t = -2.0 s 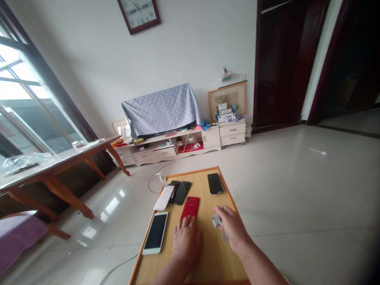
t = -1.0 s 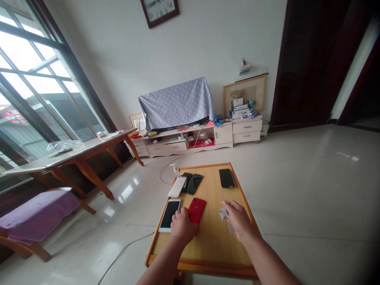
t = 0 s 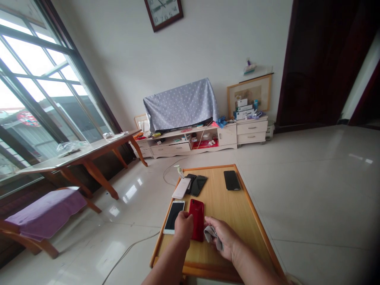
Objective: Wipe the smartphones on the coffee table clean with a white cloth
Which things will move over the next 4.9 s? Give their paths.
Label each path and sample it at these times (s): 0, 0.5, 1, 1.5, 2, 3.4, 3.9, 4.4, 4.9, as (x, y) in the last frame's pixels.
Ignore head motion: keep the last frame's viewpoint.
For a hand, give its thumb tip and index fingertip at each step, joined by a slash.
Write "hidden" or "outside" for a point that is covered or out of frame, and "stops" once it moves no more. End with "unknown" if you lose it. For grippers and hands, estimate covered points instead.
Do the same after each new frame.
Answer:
red smartphone: (197, 219) (175, 218) (175, 217) (174, 220) stops
black smartphone: (198, 185) (198, 185) (198, 185) (198, 184) (203, 199) (204, 201) (216, 227) (218, 232) (221, 232)
small white cloth: (212, 235) (211, 230) (212, 230) (217, 223) (219, 224) (221, 222) (229, 216) (216, 225) (224, 221)
left hand: (192, 216)/(191, 217) (170, 213)/(170, 214) (173, 209)/(173, 207) (206, 200)/(200, 190) (203, 199)/(199, 196) (208, 214)/(203, 203) (208, 239)/(205, 218) (218, 233)/(218, 224) (218, 240)/(216, 224)
right hand: (206, 217)/(206, 226) (206, 215)/(207, 221) (207, 214)/(208, 220) (212, 208)/(213, 214) (214, 209)/(214, 214) (217, 207)/(219, 213) (228, 204)/(227, 203) (218, 219)/(217, 220) (227, 217)/(223, 216)

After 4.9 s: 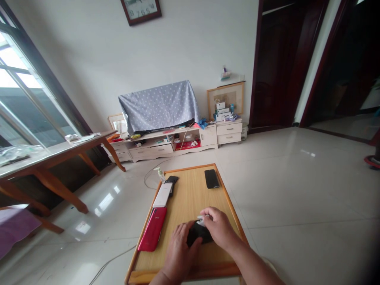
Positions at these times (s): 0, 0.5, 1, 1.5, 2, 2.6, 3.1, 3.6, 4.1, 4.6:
black smartphone: (199, 232) (194, 235) (192, 233) (196, 229) (203, 231) (189, 215) (190, 214) (194, 212) (200, 209) (201, 216)
small white cloth: (202, 221) (202, 224) (203, 219) (216, 211) (216, 215) (219, 204) (218, 206) (213, 212) (219, 207) (219, 208)
left hand: (197, 240)/(195, 224) (192, 250)/(187, 230) (191, 247)/(182, 228) (188, 245)/(184, 230) (201, 258)/(192, 230) (184, 226)/(185, 225) (179, 225)/(180, 225) (184, 221)/(187, 221) (188, 221)/(191, 212) (193, 235)/(196, 222)
right hand: (205, 216)/(201, 216) (207, 219)/(202, 218) (209, 215)/(207, 217) (219, 205)/(219, 205) (218, 208)/(220, 210) (222, 199)/(222, 201) (219, 200)/(219, 204) (213, 203)/(211, 205) (220, 198)/(220, 203) (220, 199)/(221, 204)

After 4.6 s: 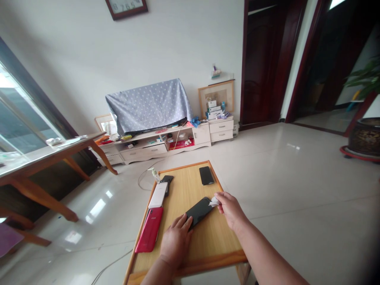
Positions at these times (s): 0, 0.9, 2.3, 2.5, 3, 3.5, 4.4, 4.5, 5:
black smartphone: (198, 212) (195, 215) (190, 216) stops
small white cloth: (214, 202) (194, 216) (192, 212) (191, 211) (183, 216) (184, 213) (182, 210) (189, 202) (196, 199)
left hand: (190, 230)/(193, 218) (195, 217)/(193, 225) (188, 230)/(182, 214) (187, 231)/(181, 215) (184, 233)/(180, 217) (185, 231)/(181, 216) stops
right hand: (215, 194)/(216, 198) (198, 210)/(199, 213) (191, 226)/(190, 214) (190, 226)/(189, 213) (182, 232)/(183, 218) (183, 224)/(183, 214) (180, 218)/(180, 210) (186, 210)/(187, 204) (191, 210)/(194, 200)

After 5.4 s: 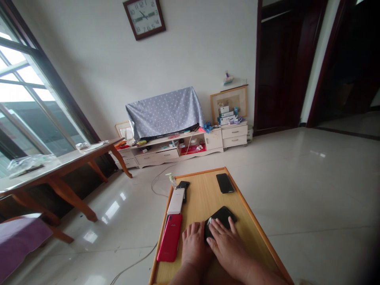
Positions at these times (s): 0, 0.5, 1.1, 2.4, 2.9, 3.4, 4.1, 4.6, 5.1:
small white cloth: (210, 222) (213, 224) (223, 216) (219, 225) (218, 221) (215, 214) (215, 211) stops
right hand: (209, 237)/(209, 222) (212, 239)/(209, 224) (220, 230)/(219, 219) (219, 237)/(217, 224) (218, 232)/(215, 220) (215, 228)/(213, 217) (214, 224)/(212, 214) stops

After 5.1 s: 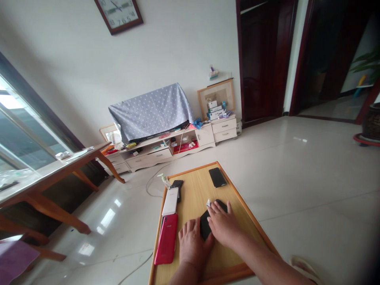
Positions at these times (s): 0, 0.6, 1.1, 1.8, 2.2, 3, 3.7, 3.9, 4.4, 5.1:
black smartphone: (213, 219) (213, 218) (211, 218) (211, 219) (210, 218) (207, 223) (205, 226) (206, 221) stops
small white cloth: (208, 203) (200, 212) (221, 202) (224, 204) (219, 199) (210, 200) (200, 208) (193, 217) (191, 219) (202, 207)
left hand: (209, 233)/(201, 219) (209, 234)/(202, 218) (210, 234)/(201, 219) (210, 234)/(200, 219) (210, 234)/(200, 220) (208, 237)/(199, 222) (206, 239)/(197, 224) (206, 238)/(197, 228) (207, 238)/(197, 229) (207, 237)/(197, 223)
right hand: (209, 217)/(206, 207) (208, 226)/(200, 213) (225, 211)/(219, 206) (228, 210)/(225, 213) (222, 209)/(218, 205) (210, 206)/(210, 209) (204, 210)/(201, 210) (197, 217)/(195, 217) (195, 218)/(194, 221) (206, 205)/(206, 208)

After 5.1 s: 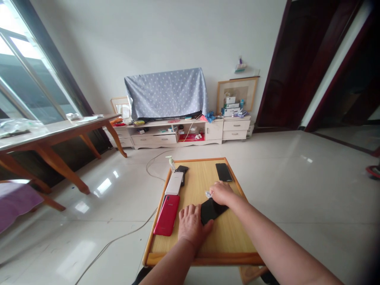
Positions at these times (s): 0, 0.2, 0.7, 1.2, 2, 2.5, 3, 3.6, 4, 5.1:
small white cloth: (208, 194) (219, 190) (232, 201) (220, 213) (225, 201) (220, 199) (212, 203) (212, 202) (209, 203) (214, 203)
right hand: (212, 193)/(212, 196) (223, 190)/(222, 192) (237, 204)/(236, 207) (226, 213)/(227, 219) (231, 205)/(227, 205) (226, 204)/(222, 205) (215, 212)/(212, 202) (207, 220)/(205, 204) (204, 220)/(203, 204) (212, 215)/(211, 203)

